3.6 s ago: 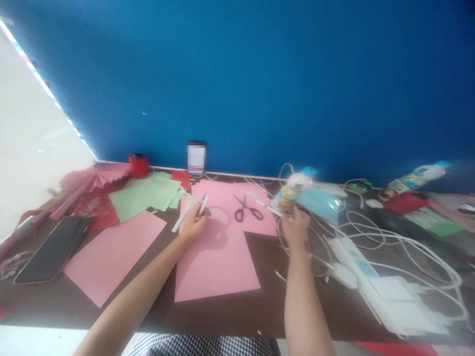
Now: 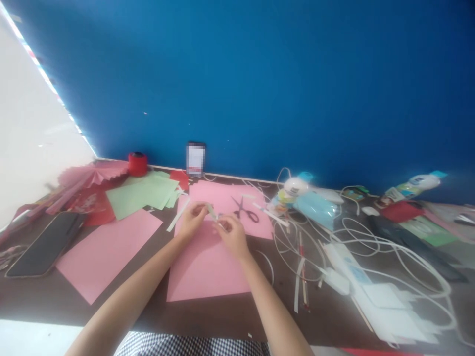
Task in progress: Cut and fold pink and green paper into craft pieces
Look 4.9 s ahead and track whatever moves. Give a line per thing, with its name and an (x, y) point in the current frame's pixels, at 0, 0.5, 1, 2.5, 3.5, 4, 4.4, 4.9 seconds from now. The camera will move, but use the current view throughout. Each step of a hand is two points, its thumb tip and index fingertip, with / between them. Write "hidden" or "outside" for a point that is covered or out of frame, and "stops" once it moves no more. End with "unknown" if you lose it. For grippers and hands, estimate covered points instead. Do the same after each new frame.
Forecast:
pale green paper strip: (211, 212) (217, 213) (216, 215) (197, 200) (195, 201) (204, 203) stops
left hand: (208, 207)/(209, 205) (215, 213)/(219, 211) (215, 215)/(218, 213) (194, 197)/(196, 197) (190, 195)/(192, 196) (203, 202)/(207, 201) (200, 201)/(202, 198) (198, 199)/(202, 197)
right hand: (215, 223)/(217, 223) (219, 216)/(218, 220) (218, 217)/(219, 221) (224, 221)/(216, 214) stops

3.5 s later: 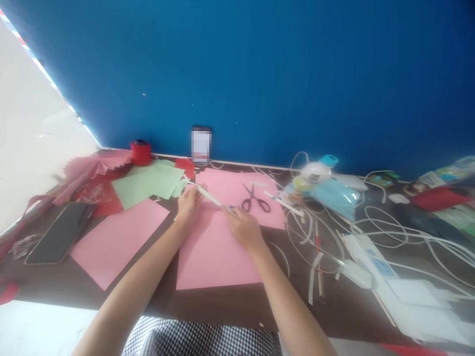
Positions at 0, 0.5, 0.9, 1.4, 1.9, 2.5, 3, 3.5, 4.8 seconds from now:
pale green paper strip: (202, 191) (212, 193) (210, 196) (210, 196) (212, 197) (211, 196) (211, 196) (214, 198) hidden
left hand: (196, 184)/(199, 185) (211, 191)/(214, 190) (207, 190)/(209, 188) (205, 189)/(209, 187) (215, 195)/(219, 193) (210, 190)/(214, 188) (209, 190)/(213, 188) (221, 200)/(222, 196) (222, 207)/(231, 195)
right hand: (233, 214)/(221, 205) (234, 213)/(224, 204) (232, 214)/(222, 206) (233, 214)/(222, 205) (235, 212)/(225, 203) (238, 212)/(226, 203) (238, 211)/(226, 202) (232, 211)/(229, 201) (237, 208)/(233, 207)

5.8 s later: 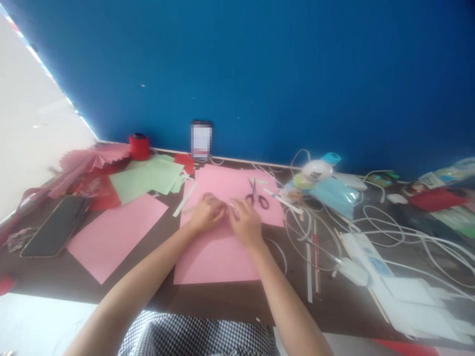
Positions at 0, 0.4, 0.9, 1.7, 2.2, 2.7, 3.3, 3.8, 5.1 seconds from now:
roll of white double-sided tape: hidden hidden (240, 206) (262, 207) (261, 209) (259, 207) (250, 212) (237, 223) (234, 220)
pale green paper strip: hidden hidden (221, 202) (194, 203) (190, 201) stops
pale green paper strip: (269, 192) (269, 192) (269, 192) (269, 192) hidden hidden (233, 197) (221, 198) (231, 197)
left hand: (222, 208)/(224, 212) (223, 208)/(226, 213) (220, 198)/(226, 203) (191, 185)/(193, 179) (253, 182)/(255, 180) (265, 181)/(269, 180) (230, 188)/(225, 182) (219, 187)/(220, 184) (231, 195)/(235, 199)
right hand: (232, 207)/(227, 201) (231, 207)/(228, 207) (247, 204)/(243, 201) (281, 196)/(281, 194) (282, 199)/(280, 196) (277, 197)/(275, 194) (261, 195)/(260, 192) (236, 202)/(237, 203) (237, 200)/(236, 199)

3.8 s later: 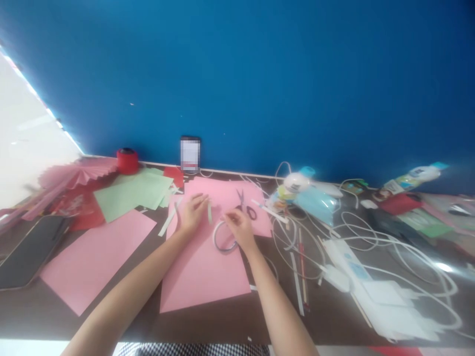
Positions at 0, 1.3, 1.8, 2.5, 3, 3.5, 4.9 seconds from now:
roll of white double-sided tape: (226, 236) (222, 233) (223, 233) (221, 235) (218, 225) (228, 223) (238, 213)
pale green paper strip: (209, 212) (219, 210) (221, 212) (221, 213) (212, 211) (209, 217) (209, 219)
left hand: (208, 200)/(208, 197) (219, 208)/(223, 211) (219, 211)/(225, 212) (221, 214)/(228, 215) (213, 204)/(217, 206) (208, 199)/(212, 201) (206, 197)/(212, 198)
right hand: (224, 215)/(225, 215) (225, 213)/(224, 211) (225, 213)/(232, 207) (224, 212)/(229, 209) (223, 215)/(227, 211) (230, 214)/(228, 210) (234, 219)/(223, 210)

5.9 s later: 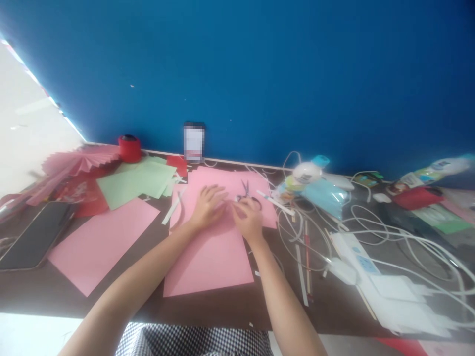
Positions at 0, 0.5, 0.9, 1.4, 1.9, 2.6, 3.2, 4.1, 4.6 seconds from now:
pale green paper strip: (222, 197) hidden hidden hidden (212, 212) (214, 208) (223, 194) (216, 197) (216, 197)
left hand: (224, 204)/(229, 196) (224, 206)/(228, 205) (224, 207)/(228, 206) (228, 202)/(229, 206) (211, 196)/(214, 191) (217, 199)/(214, 199) (218, 195)/(218, 192) (224, 200)/(221, 194) (225, 199)/(220, 193)
right hand: (234, 205)/(231, 203) (232, 205)/(234, 191) (231, 206)/(229, 204) (234, 205)/(229, 201) (246, 203)/(243, 199) (242, 202)/(238, 198) (232, 206)/(225, 200) stops

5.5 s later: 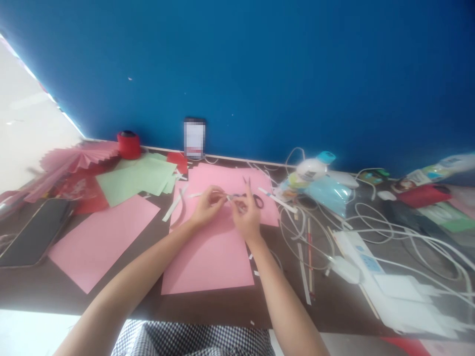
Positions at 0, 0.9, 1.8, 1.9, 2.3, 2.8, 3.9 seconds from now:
left hand: (227, 198)/(223, 194) (216, 189)/(209, 184) (208, 185)/(201, 180) (208, 183)/(206, 180) (220, 192)/(214, 180) (224, 201)/(229, 200) (221, 192)/(224, 190)
right hand: (232, 202)/(245, 182) (232, 203)/(229, 192) (233, 203)/(223, 196) (234, 203)/(225, 196) (232, 203)/(231, 195) (234, 203)/(230, 199) (247, 200)/(252, 185)

